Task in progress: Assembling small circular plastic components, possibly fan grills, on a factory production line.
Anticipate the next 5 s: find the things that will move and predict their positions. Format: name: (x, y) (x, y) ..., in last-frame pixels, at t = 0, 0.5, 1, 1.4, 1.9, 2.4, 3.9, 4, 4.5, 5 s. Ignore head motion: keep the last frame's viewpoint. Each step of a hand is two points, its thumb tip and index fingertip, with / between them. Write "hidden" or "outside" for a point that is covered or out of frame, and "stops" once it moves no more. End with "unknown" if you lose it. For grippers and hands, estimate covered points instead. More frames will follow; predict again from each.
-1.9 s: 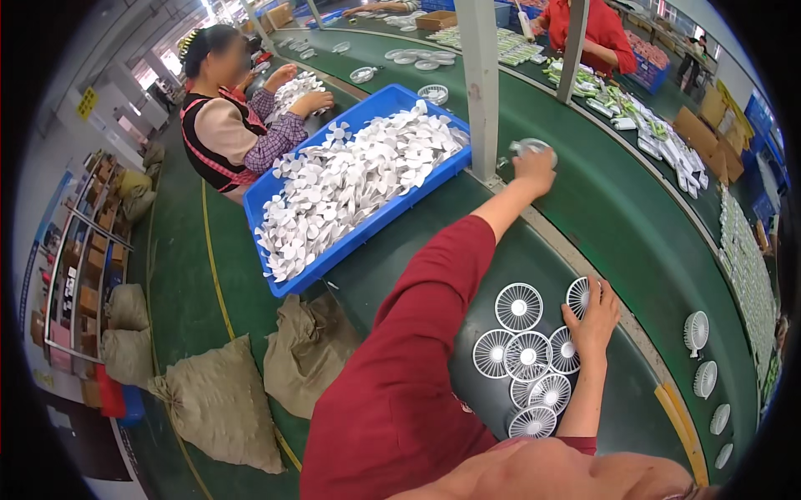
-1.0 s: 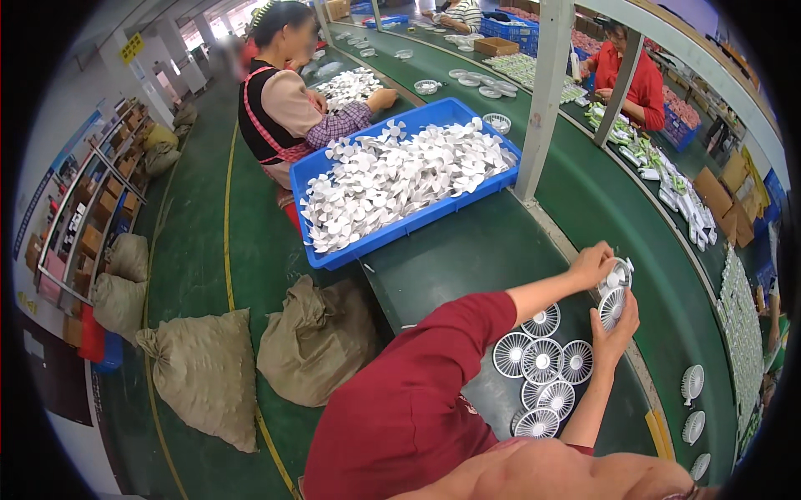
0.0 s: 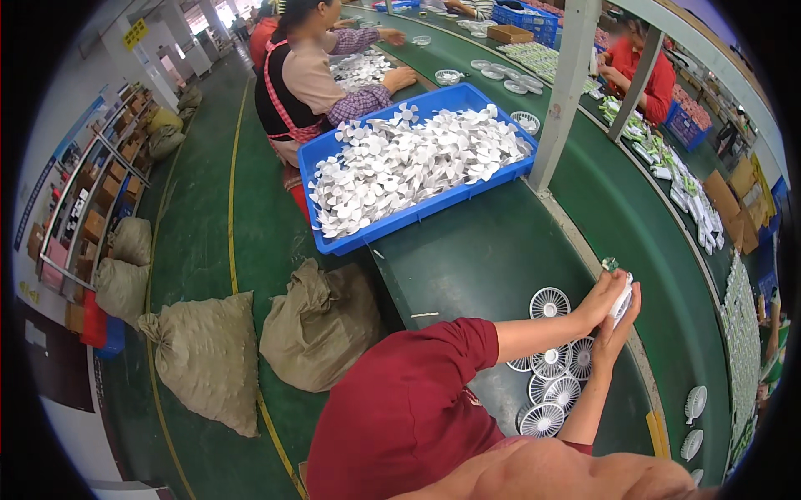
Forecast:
white fan head housing with blades: (617, 297) (634, 297) (729, 405) stops
round white fan grill: (623, 300) (641, 300) (730, 407) stops
left hand: (618, 276)/(623, 279) (619, 295)/(618, 269) (619, 302)/(626, 298) (647, 361)/(654, 375) (675, 415)/(688, 434) (656, 416)/(666, 435) (678, 396)/(681, 389) (680, 396)/(682, 388) (701, 363)/(691, 356) (601, 188)/(607, 176)
right hand: (608, 313)/(632, 286) (627, 309)/(643, 291) (607, 316)/(617, 306) (602, 315)/(607, 308) (604, 314)/(608, 309) (602, 312)/(606, 306) (604, 316)/(609, 311) (603, 316)/(607, 310) (602, 316)/(608, 307) (575, 357)/(593, 337)

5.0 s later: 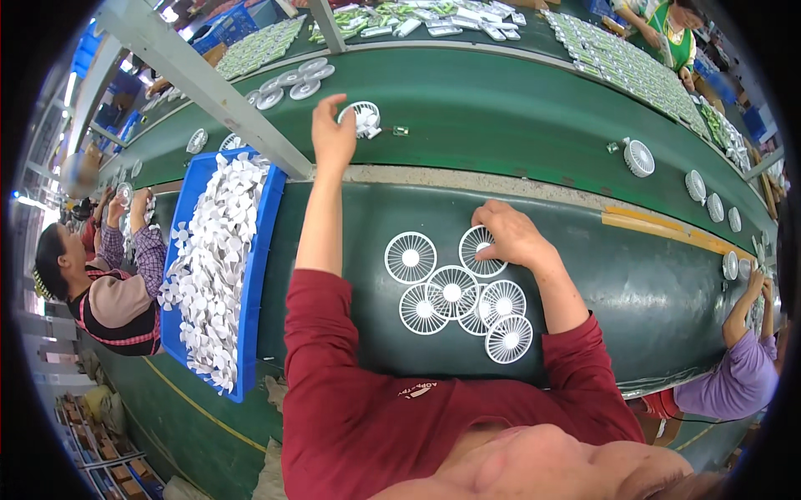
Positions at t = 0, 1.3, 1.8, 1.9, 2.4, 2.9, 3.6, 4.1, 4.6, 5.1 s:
white fan head housing with blades: (360, 120) (481, 183) (478, 193) (479, 190) (572, 155) (621, 166) stops
round white fan grill: (483, 251) (480, 202) (493, 192) (494, 188) (577, 152) (624, 161) stops
left hand: (353, 110)/(347, 96) (452, 158)/(481, 156) (476, 186)/(466, 156) (479, 187)/(466, 155) (493, 201)/(490, 184) (486, 197)/(483, 180) (485, 198)/(484, 185) (485, 200)/(486, 189) (486, 198)/(485, 188) (490, 190)/(491, 188)
right hand: (485, 254)/(482, 224) (469, 218)/(477, 167) (500, 194)/(490, 158) (502, 193)/(491, 157) (555, 171)/(581, 146) (515, 182)/(515, 174) (516, 181)/(516, 174) (516, 181)/(516, 174) (516, 179)/(517, 173) (524, 169)/(527, 165)

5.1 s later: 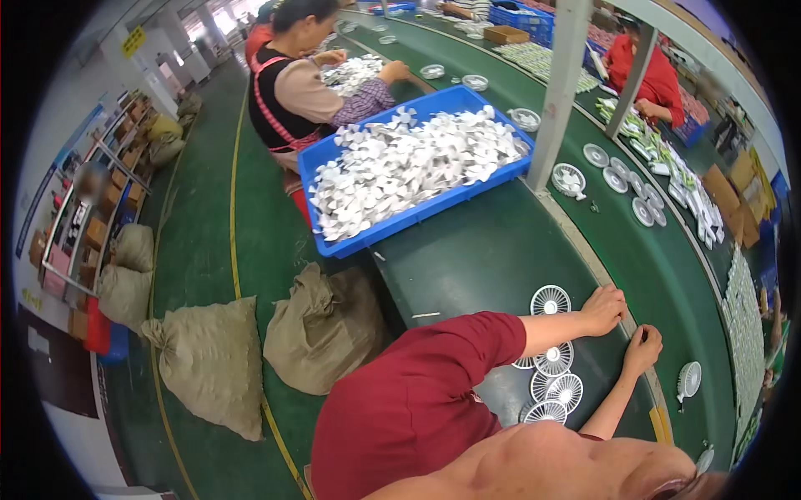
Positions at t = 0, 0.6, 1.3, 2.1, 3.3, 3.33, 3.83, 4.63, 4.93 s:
white fan head housing with blades: (568, 180) (568, 180) (568, 180) (568, 180) (568, 180) (568, 180) (568, 180) (637, 265) (630, 278)
round white fan grill: (524, 356) (524, 356) (494, 313) (510, 295) (545, 327) stops
bunch of white fan grills: (628, 185) (628, 185) (628, 185) (628, 185) (664, 233) (665, 235) (670, 262) (618, 356) (618, 356)
round white fan grill: hidden hidden hidden hidden hidden hidden hidden (644, 290) (646, 306)
left hand: (615, 320)/(617, 319) (603, 315)/(602, 307) (535, 345)/(550, 320) (511, 307)/(520, 279) (637, 257)/(660, 223) (639, 258)/(662, 225) (644, 261)/(657, 261) (628, 291)/(641, 282) (633, 273)/(635, 274)
right hand: (640, 330)/(644, 329) (646, 323)/(649, 322) (646, 322)/(649, 323) (643, 322)/(647, 322) (657, 271)/(676, 245) (656, 270)/(674, 246) (663, 285)/(665, 276) (649, 305)/(661, 288) (644, 312)/(662, 297)

